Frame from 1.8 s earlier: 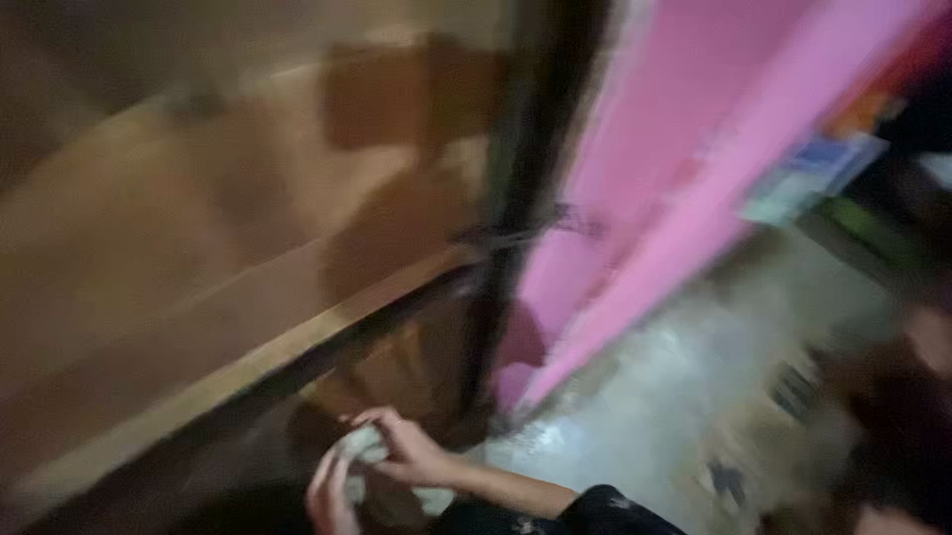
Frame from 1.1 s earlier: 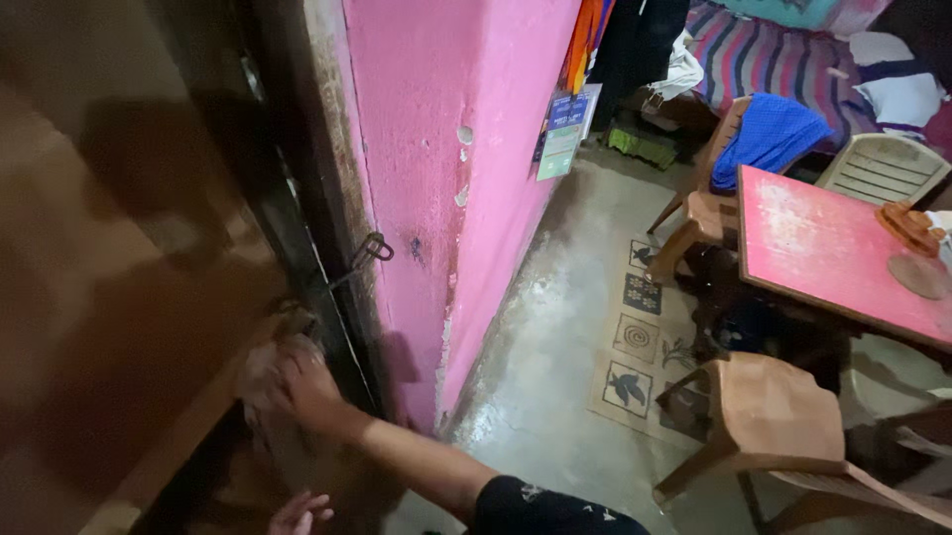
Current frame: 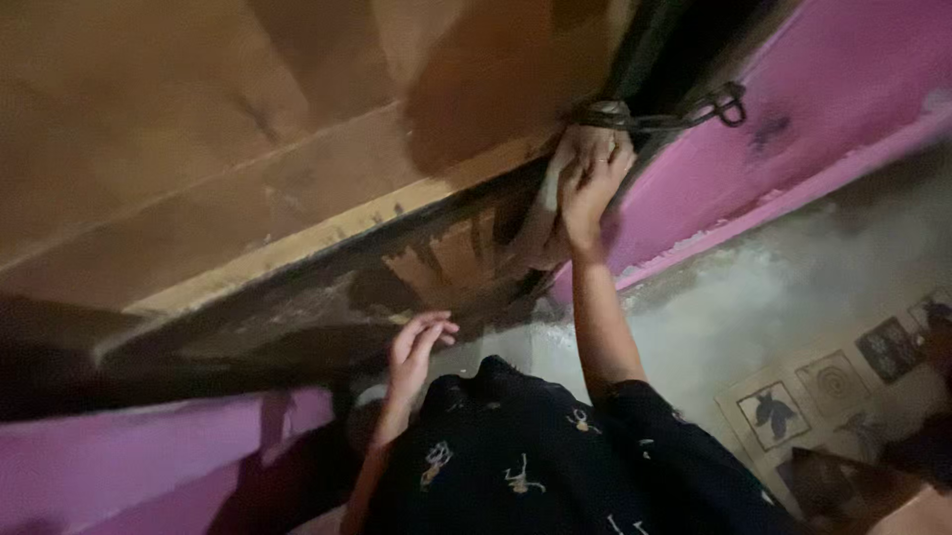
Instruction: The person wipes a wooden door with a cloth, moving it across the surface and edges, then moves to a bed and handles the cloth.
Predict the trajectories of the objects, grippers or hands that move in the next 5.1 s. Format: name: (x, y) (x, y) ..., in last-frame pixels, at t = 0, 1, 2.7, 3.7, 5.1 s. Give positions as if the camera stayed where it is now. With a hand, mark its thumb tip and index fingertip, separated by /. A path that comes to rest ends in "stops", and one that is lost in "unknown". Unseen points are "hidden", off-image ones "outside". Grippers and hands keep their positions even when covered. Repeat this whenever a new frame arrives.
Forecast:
pale grey-green cloth: (562, 186) (613, 210) (660, 133) (624, 68) (453, 146)
left hand: (437, 326)/(447, 315) (459, 331)/(469, 322) (461, 340)/(474, 332) (443, 352)/(454, 343) outside
right hand: (580, 164)/(599, 136) (639, 202)/(658, 177) outside (568, 33)/(577, 10) (407, 124)/(386, 85)

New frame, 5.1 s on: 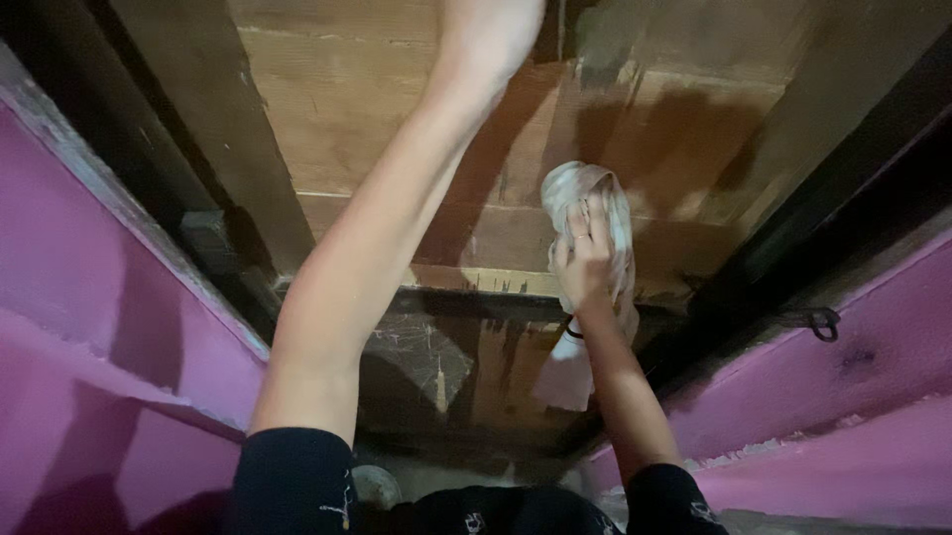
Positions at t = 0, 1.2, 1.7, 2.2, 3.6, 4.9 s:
pale grey-green cloth: (595, 260) hidden hidden (538, 173) (531, 189) (475, 315)

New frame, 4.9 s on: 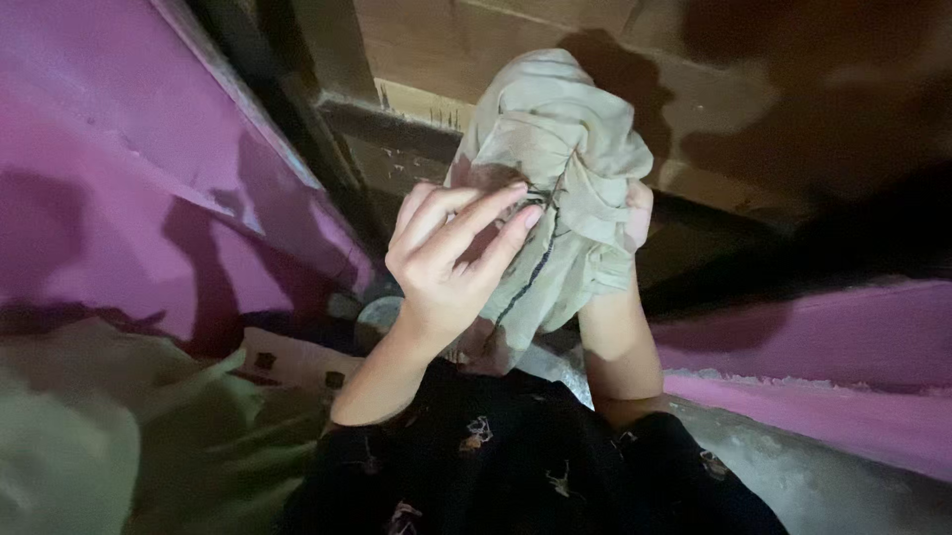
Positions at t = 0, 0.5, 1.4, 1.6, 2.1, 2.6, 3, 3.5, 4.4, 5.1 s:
pale grey-green cloth: (553, 193) (538, 203) (538, 227) (540, 223) (576, 253) (596, 288) (566, 299) (536, 302) (528, 296) (609, 246)
thin wood splinter: hidden hidden hidden (479, 237) (456, 238) (496, 231) (515, 233) hidden hidden hidden
left hand: (535, 214)/(514, 186) (487, 225)/(480, 215) (486, 252)/(477, 243) (468, 249)/(460, 243) (453, 240)/(448, 231) (495, 228)/(494, 220) (516, 237)/(518, 229) (342, 228)/(335, 222) (304, 247)/(291, 265) (577, 284)/(594, 258)
right hand: (612, 165)/(577, 122) (588, 189)/(550, 153) (593, 201)/(561, 185) (606, 190)/(573, 170) (653, 206)/(629, 177) (622, 266)/(614, 234) (556, 308)/(561, 253) (557, 294)/(547, 258) (543, 284)/(530, 253) (632, 260)/(668, 229)

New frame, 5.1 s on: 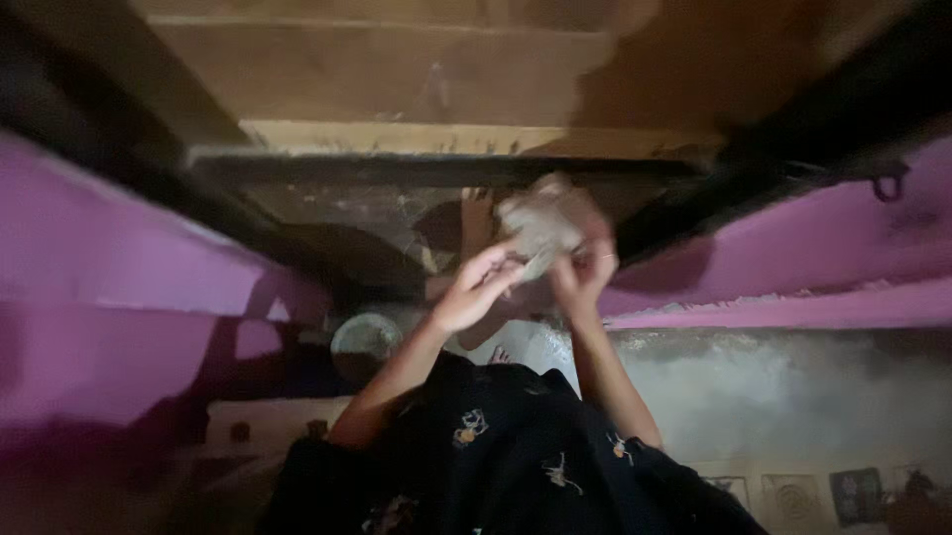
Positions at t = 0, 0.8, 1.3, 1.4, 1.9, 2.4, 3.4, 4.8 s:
pale grey-green cloth: (535, 230) (468, 200) (584, 209) (620, 217) (531, 212) (387, 225) (506, 199) (360, 216)
left hand: (516, 275)/(526, 244) (403, 286)/(416, 274) (450, 277)/(464, 269) (459, 279)/(473, 273) (414, 295)/(429, 286) (394, 281)/(398, 265) (451, 222)/(472, 222) (396, 182)/(399, 182)
right hand: (560, 239)/(584, 200) (395, 193)/(372, 174) (617, 198)/(644, 183) (664, 196)/(700, 190) (485, 201)/(520, 188) (435, 230)/(433, 221) (480, 197)/(489, 185) (552, 335)/(543, 335)

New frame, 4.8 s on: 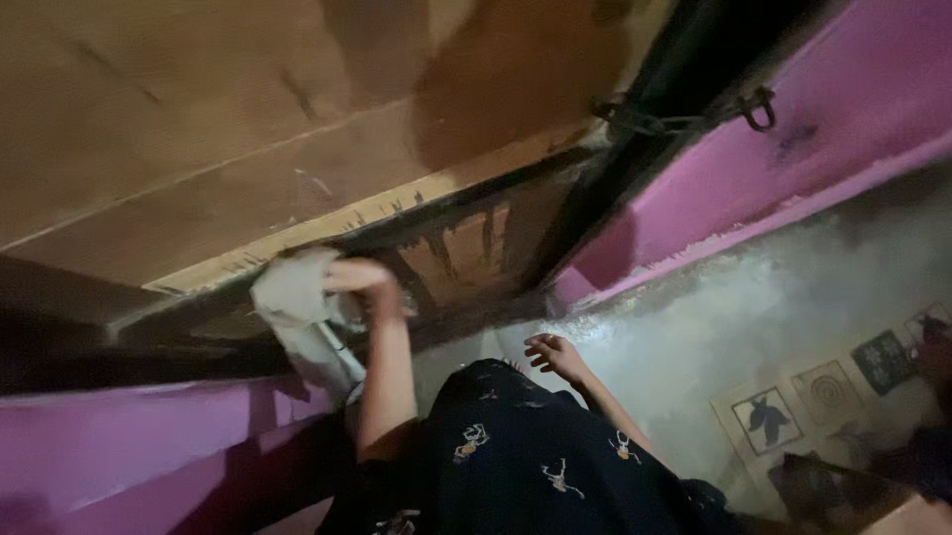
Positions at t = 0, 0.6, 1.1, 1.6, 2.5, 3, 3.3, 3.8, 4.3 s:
pale grey-green cloth: (305, 305) (523, 220) (524, 214) (538, 199) (391, 265) (256, 341) (314, 363) (351, 384) (369, 396)
left hand: (327, 259)/(331, 257) (557, 187)/(554, 188) (571, 196)/(568, 200) (579, 185)/(577, 192) (395, 265)/(404, 251) (275, 328)/(279, 315) (302, 373)/(303, 360) (325, 396)/(328, 385) (340, 403)/(325, 381)
right hand: (534, 340)/(526, 343) (587, 348)/(573, 353) (576, 337)/(565, 343) (572, 341)/(563, 344) (513, 345)/(518, 342) (488, 345)/(478, 341) (454, 234)/(445, 232) (398, 244)/(387, 246) (377, 393)/(346, 365)

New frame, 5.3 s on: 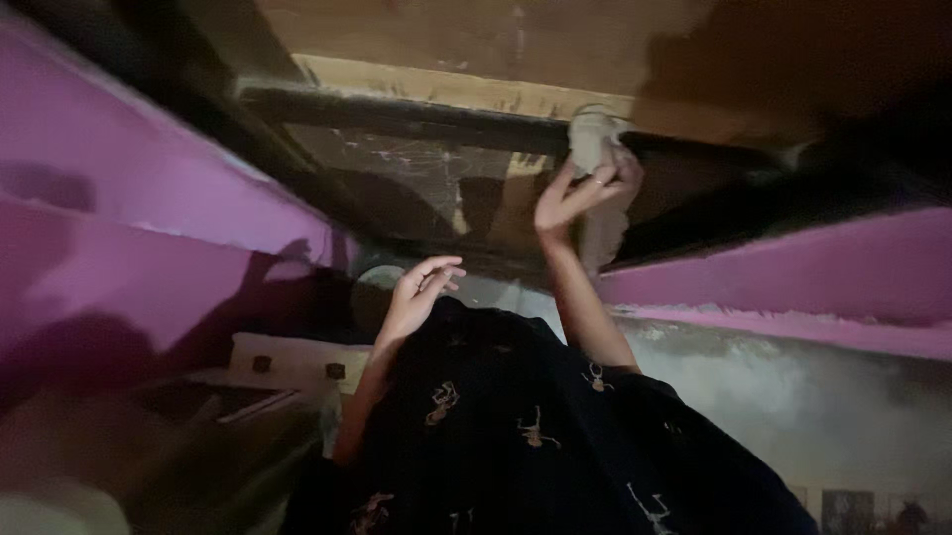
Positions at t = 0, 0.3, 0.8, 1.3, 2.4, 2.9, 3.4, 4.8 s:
pale grey-green cloth: (598, 171) (466, 158) (311, 169) (338, 188) (651, 205) (723, 211) (643, 211) (579, 221)
left hand: (448, 271)/(458, 260) (428, 272)/(438, 262) (433, 285)/(443, 272) (432, 291)/(441, 277) (502, 289)/(513, 282) (504, 288)/(516, 281) (501, 286)/(512, 278) (497, 306)/(507, 297)
right hand: (577, 159)/(609, 144) (457, 156)/(457, 116) (273, 113)/(252, 81) (329, 149)/(319, 139) (698, 192)/(703, 181) (773, 202)/(786, 200) (672, 198)/(679, 196) (626, 172)/(612, 174)

